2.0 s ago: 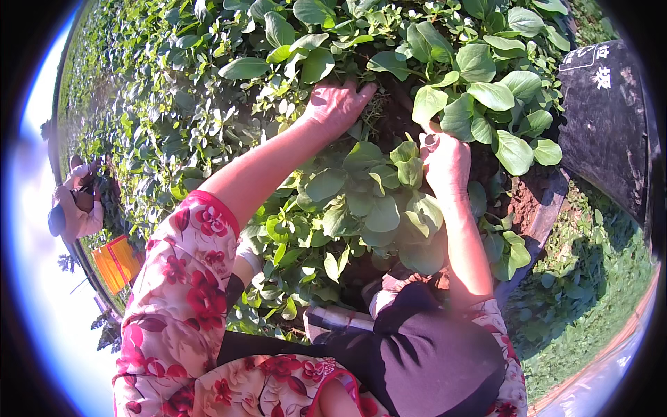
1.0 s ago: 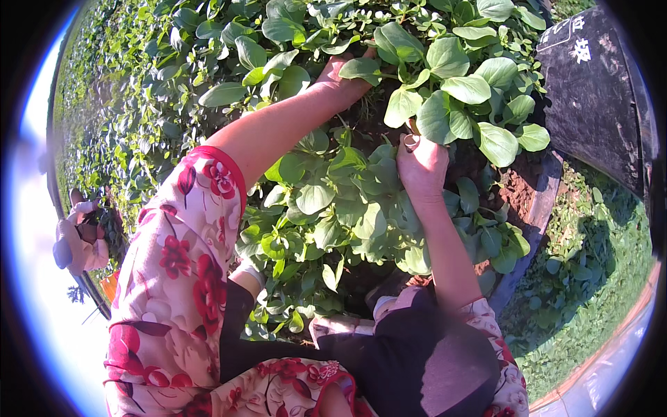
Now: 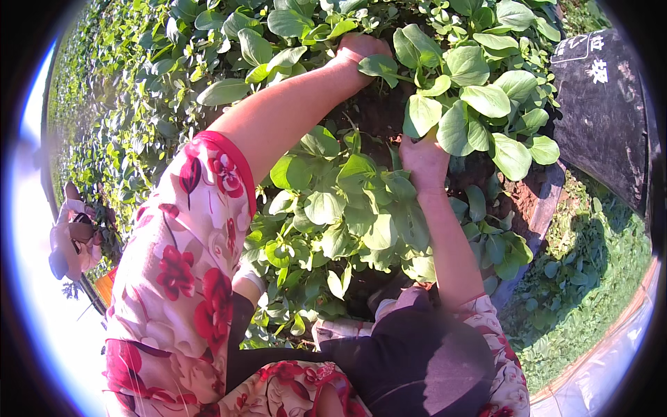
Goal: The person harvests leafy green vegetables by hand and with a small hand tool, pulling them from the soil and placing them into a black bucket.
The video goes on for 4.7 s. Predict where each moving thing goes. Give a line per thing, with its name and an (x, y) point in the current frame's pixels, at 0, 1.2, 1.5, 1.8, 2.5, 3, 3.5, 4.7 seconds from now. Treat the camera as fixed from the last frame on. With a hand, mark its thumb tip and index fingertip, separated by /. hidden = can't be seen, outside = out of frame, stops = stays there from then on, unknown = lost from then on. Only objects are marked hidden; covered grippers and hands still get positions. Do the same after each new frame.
bunch of small leafy weeds: (336, 52) (300, 101) (320, 84) (320, 26) (319, 15) (326, 16) (348, 106) (371, 27)
left hand: (378, 77)/(375, 66) (359, 99)/(364, 86) (329, 56)/(334, 48) (340, 46)/(351, 29) (336, 42)/(332, 42) (348, 47)/(343, 45) (339, 143)/(342, 128) (376, 63)/(374, 59)
right hand: (400, 129)/(409, 117) (406, 122)/(416, 111) (394, 126)/(400, 115) (377, 102)/(381, 92) (371, 95)/(377, 92) (384, 100)/(383, 97) (390, 157)/(394, 135) (386, 114)/(392, 101)

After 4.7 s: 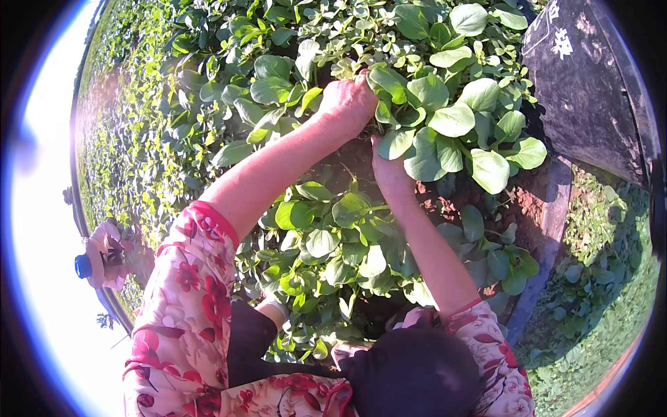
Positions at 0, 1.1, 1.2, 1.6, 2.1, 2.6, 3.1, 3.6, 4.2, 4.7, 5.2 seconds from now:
small metal weeding knife: hidden (359, 135) (355, 129) (352, 115) (355, 99) (368, 111) (371, 103) (374, 95) (401, 169) (464, 200) (513, 230)
bunch of small leafy weeds: (349, 73) (324, 103) (321, 98) (327, 76) (325, 64) (325, 50) (338, 32) (332, 64) outside hidden hidden
left hand: (360, 105)/(359, 101) (323, 88)/(332, 71) (320, 76)/(333, 60) (315, 72)/(319, 70) (318, 63)/(322, 60) (361, 71)/(371, 46) (364, 42)/(370, 33) (345, 59)/(345, 57) unknown
right hand: (379, 150)/(382, 137) (346, 143)/(363, 122) (342, 137)/(356, 118) (339, 122)/(352, 106) (344, 109)/(362, 100) (360, 110)/(373, 103) (358, 100)/(369, 106) (358, 106)/(369, 91) (386, 176)/(399, 173) (456, 237)/(465, 203) (520, 272)/(526, 235)

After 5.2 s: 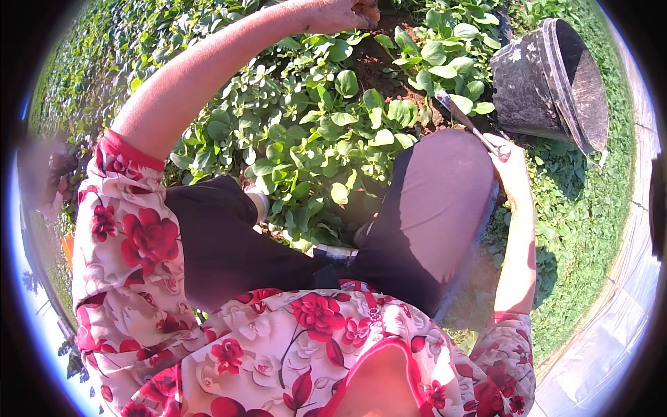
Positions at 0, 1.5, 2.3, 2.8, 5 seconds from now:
small metal weeding knife: (471, 126) (383, 134) (403, 159) (396, 153) (379, 155)
bunch of leafy weeds with roots: hidden hidden hidden (369, 169) (335, 189)
left hand: (367, 19)/(363, 17) (358, 160)/(361, 152) (350, 151)/(351, 148) (359, 155)/(362, 150) (331, 179)/(327, 177)
right hand: (478, 151)/(479, 134) (397, 134)/(397, 129) (410, 161)/(408, 156) (409, 166)/(406, 164) (393, 171)/(393, 170)

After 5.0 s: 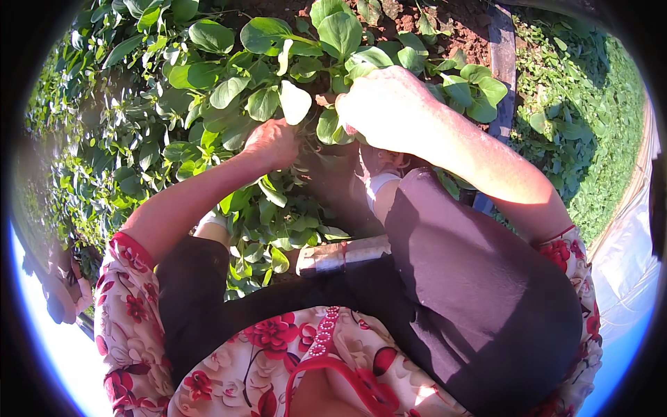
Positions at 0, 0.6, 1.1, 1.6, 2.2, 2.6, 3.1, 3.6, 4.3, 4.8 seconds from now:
small metal weeding knife: (329, 102) (325, 105) (360, 82) (363, 68) (337, 70) (344, 70) (347, 80) (343, 63) (364, 69) (308, 86)
bunch of leafy weeds with roots: (304, 154) (300, 166) (313, 136) (309, 132) (305, 115) (305, 133) (321, 132) (303, 114) (270, 0) (265, 161)
left hand: (292, 146)/(289, 142) (294, 155)/(293, 149) (306, 102)/(301, 87) (319, 88)/(324, 68) (296, 79)/(294, 75) (295, 108)/(295, 101) (309, 116)/(308, 103) (296, 79)/(297, 77) (270, 7)/(271, 11) (236, 179)/(242, 163)
right hand: (361, 120)/(361, 117) (354, 126)/(352, 127) (375, 84)/(371, 79) (381, 84)/(379, 83) (354, 94)/(352, 88) (374, 91)/(368, 84) (367, 84)/(357, 73) (360, 73)/(351, 67) (392, 79)/(378, 71) (351, 109)/(330, 92)

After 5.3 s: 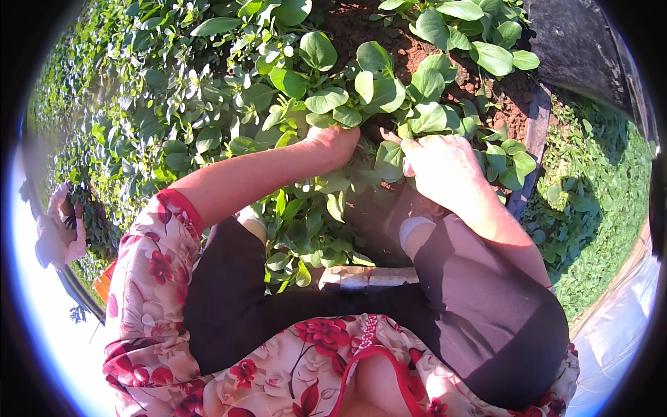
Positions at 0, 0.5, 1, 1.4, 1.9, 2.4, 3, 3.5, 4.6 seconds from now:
small metal weeding knife: (394, 140) (391, 142) (386, 138) (378, 163) (357, 156) (374, 168) (363, 146) (350, 151) (356, 168)
bunch of leafy weeds with roots: (349, 172) (346, 160) (337, 157) (342, 141) (340, 171) (348, 195) (332, 183) (330, 178) (326, 162)
left hand: (347, 150)/(344, 137) (323, 133)/(330, 124) (317, 143)/(320, 132) (327, 140)/(332, 131) (315, 171)/(323, 159) (313, 189)/(312, 179) (306, 176)/(307, 160) (311, 161)/(314, 151) (301, 167)/(297, 160)
right hand: (418, 163)/(415, 154) (406, 152)/(395, 147) (410, 161)/(403, 150) (397, 170)/(390, 164) (376, 167)/(370, 164) (388, 180)/(376, 175) (386, 166)/(374, 150) (362, 162)/(362, 154) (371, 172)/(365, 162)

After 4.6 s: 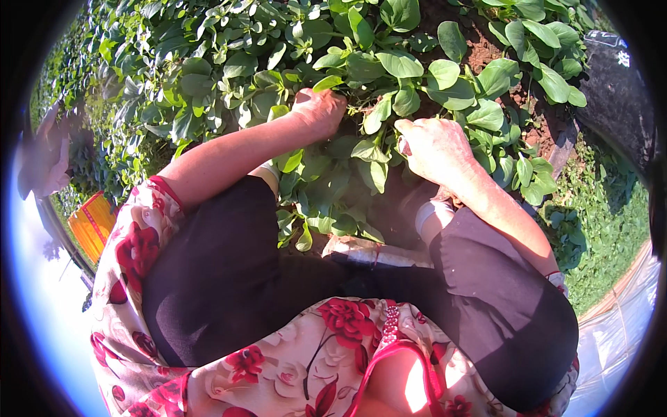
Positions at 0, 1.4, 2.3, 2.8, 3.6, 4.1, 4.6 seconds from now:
small metal weeding knife: (402, 140) (380, 97) (381, 120) (378, 122) (363, 104) (350, 111) (356, 104)
bunch of leafy weeds with roots: (363, 125) (359, 100) (358, 118) (340, 102) (313, 97) (315, 99) (312, 104)
left hand: (336, 122)/(332, 115) (336, 95)/(337, 91) (324, 112)/(325, 100) (319, 106)/(325, 99) (288, 91)/(284, 88) (287, 99)/(287, 98) (285, 106)/(284, 100)
right hand: (417, 148)/(413, 136) (408, 109)/(398, 97) (406, 132)/(395, 122) (391, 131)/(378, 121) (376, 107)/(361, 94) (358, 114)/(349, 102) (359, 103)/(351, 93)

